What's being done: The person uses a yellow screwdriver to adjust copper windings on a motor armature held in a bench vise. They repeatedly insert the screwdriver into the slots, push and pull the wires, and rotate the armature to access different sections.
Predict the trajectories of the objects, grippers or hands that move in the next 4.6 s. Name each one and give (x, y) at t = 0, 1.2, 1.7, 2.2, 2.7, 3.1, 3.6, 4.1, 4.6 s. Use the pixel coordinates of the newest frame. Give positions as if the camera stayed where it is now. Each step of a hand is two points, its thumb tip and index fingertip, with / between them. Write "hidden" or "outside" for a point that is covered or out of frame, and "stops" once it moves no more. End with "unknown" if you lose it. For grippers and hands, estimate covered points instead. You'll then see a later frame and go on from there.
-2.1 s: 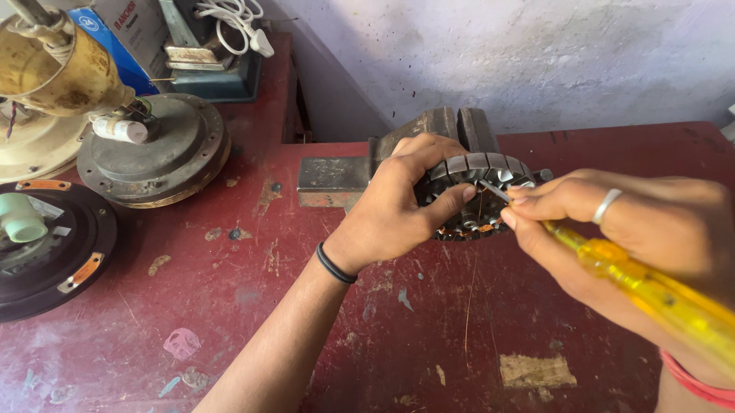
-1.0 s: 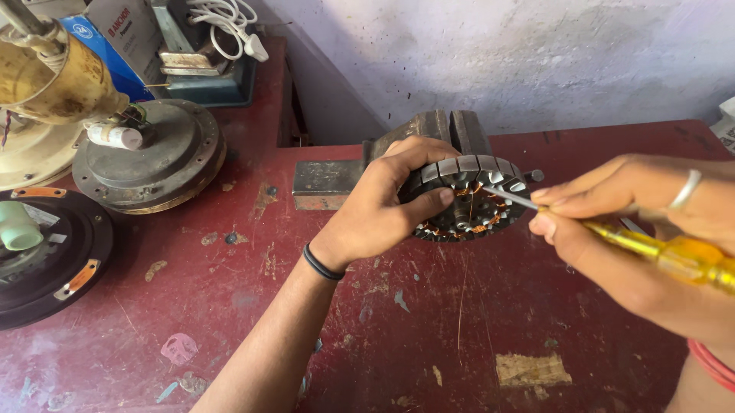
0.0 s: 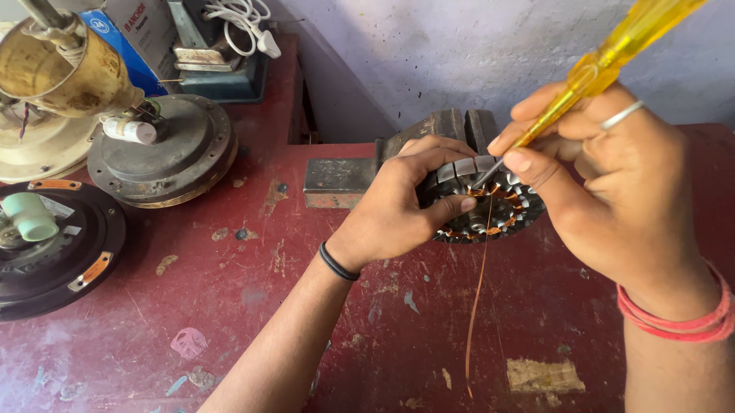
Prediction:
yellow screwdriver: (591, 75) (554, 105) (554, 83) (545, 85) (562, 85) (571, 77) (564, 99) (545, 99) (564, 84)
right hand: (511, 148)/(526, 103) (499, 158)/(494, 166) (497, 148)/(495, 131) (504, 151)/(498, 131) (506, 151)/(501, 142) (510, 148)/(507, 137) (504, 153)/(501, 145) (494, 156)/(493, 149) (506, 154)/(498, 144)

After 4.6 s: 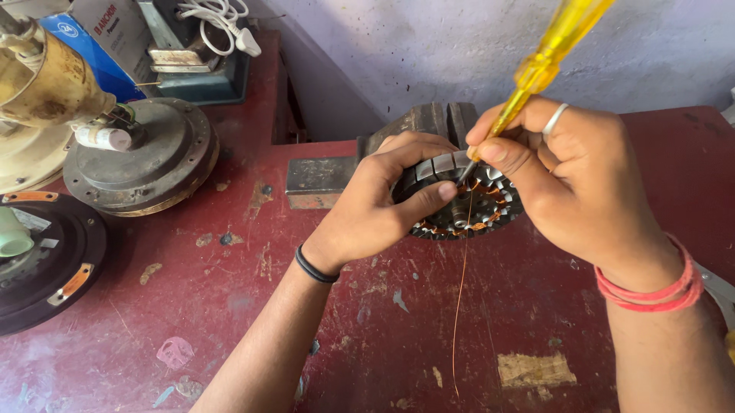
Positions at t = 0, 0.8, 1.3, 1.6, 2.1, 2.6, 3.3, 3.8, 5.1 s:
yellow screwdriver: (536, 72) (581, 51) (470, 77) (469, 71) (355, 104) (436, 76) (458, 107) (484, 100) (632, 40)
right hand: (483, 146)/(475, 137) (513, 126)/(490, 97) (468, 137)/(444, 100) (465, 135)/(446, 100) (438, 134)/(412, 111) (460, 137)/(452, 127) (460, 153)/(465, 146) (465, 158)/(468, 147) (623, 53)/(611, 60)

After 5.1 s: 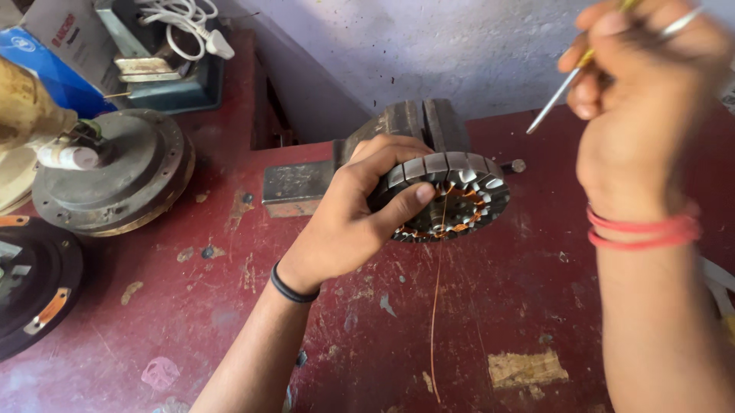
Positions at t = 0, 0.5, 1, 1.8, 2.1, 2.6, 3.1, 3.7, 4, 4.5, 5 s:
yellow screwdriver: (609, 29) (541, 61) (546, 34) (614, 94) (705, 276) hidden hidden hidden hidden hidden hidden
thin copper wire strand: (436, 291) (436, 291) (436, 291) (436, 291) (436, 291) (446, 282) (454, 330) (461, 283) (433, 211) (459, 247) (463, 312)
left hand: (432, 193)/(436, 170) (427, 188)/(429, 152) (428, 203)/(430, 148) (382, 309)/(382, 285) (373, 282)/(375, 267) (369, 299)/(369, 247) (380, 315)/(385, 251) (442, 200)/(428, 178) (419, 195)/(375, 172) (409, 233)/(428, 156) (434, 229)/(436, 177)
right hand: (609, 35)/(596, 44) (537, 116)/(540, 122) (528, 115)/(531, 121) (539, 153)/(548, 155) (551, 260)/(563, 255) (471, 224)/(481, 220) (437, 298)/(439, 293) (481, 214)/(476, 209) (460, 149)/(473, 138) (478, 240)/(480, 231) (488, 322)/(488, 319)

